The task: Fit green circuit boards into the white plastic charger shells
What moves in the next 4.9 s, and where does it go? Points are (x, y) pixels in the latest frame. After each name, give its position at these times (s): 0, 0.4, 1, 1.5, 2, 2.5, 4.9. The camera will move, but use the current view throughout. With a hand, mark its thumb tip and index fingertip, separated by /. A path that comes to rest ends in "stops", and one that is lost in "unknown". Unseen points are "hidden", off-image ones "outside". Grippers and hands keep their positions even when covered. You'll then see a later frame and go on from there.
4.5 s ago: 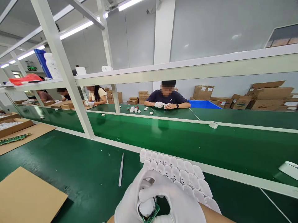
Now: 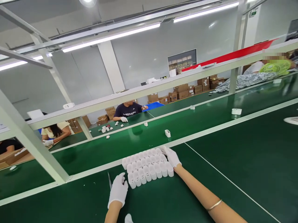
left hand: (124, 180)/(124, 172) (125, 179)/(125, 176) (124, 180)/(124, 178) (123, 183)/(124, 177) (115, 184)/(113, 190) (110, 190)/(110, 192) (96, 189)/(94, 190)
right hand: (168, 142)/(167, 141) (163, 147)/(160, 148) (162, 146)/(159, 148) (161, 147)/(159, 147) (163, 147)/(159, 147) stops

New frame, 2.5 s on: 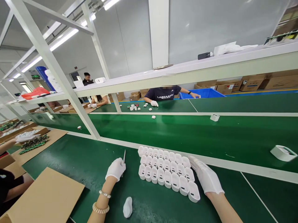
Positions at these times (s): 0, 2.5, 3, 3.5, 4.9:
left hand: (123, 164)/(123, 167) (113, 157)/(112, 157) (110, 159)/(108, 157) (106, 156)/(106, 158) (108, 152)/(107, 150)
right hand: (197, 161)/(188, 155) (194, 158)/(192, 153) (188, 159)/(187, 154) (189, 160)/(188, 157) (193, 159)/(192, 154)

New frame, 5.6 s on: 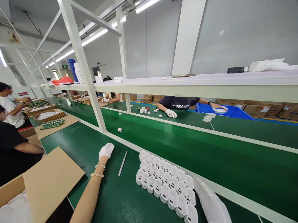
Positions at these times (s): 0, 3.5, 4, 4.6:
white plastic charger shell: hidden (133, 146) (131, 151) (131, 168)
green circuit board with white putty: (120, 130) (150, 142) (154, 139) (144, 170)
left hand: (111, 148)/(110, 146) (132, 146)/(135, 150) (135, 152)/(134, 145) (127, 161)/(136, 160)
right hand: (197, 180)/(196, 176) (150, 142)/(152, 140) (151, 137)/(152, 136) (146, 177)/(145, 164)

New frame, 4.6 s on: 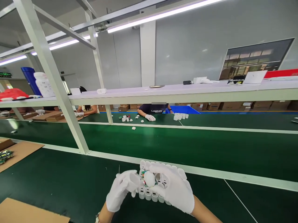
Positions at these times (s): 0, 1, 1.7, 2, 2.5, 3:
white plastic charger shell: (134, 182) (137, 194) stops
green circuit board with white putty: (149, 179) (145, 193) (144, 191) (145, 190) (144, 191) (144, 193)
left hand: (129, 177)/(136, 171) (133, 185)/(142, 183) (134, 184)/(142, 183) (133, 183)/(142, 183) (135, 184)/(142, 184) (136, 186)/(143, 184)
right hand: (152, 185)/(147, 172) (149, 200)/(150, 203) (148, 195)/(149, 200) (149, 194)/(149, 196) (148, 198)/(150, 202) (148, 198)/(148, 202)

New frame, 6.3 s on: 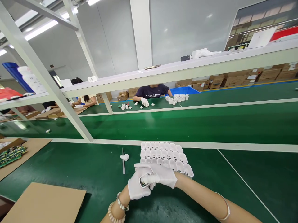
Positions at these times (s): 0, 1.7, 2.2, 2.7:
white plastic charger shell: (146, 180) (157, 152) (177, 141) (191, 133)
left hand: (152, 191)/(151, 188) (152, 166)/(147, 151) (161, 174)/(161, 179) (222, 215)/(218, 198)
right hand: (143, 182)/(133, 168) (157, 153)/(151, 152) (174, 130)/(174, 128) (175, 131)/(173, 130)

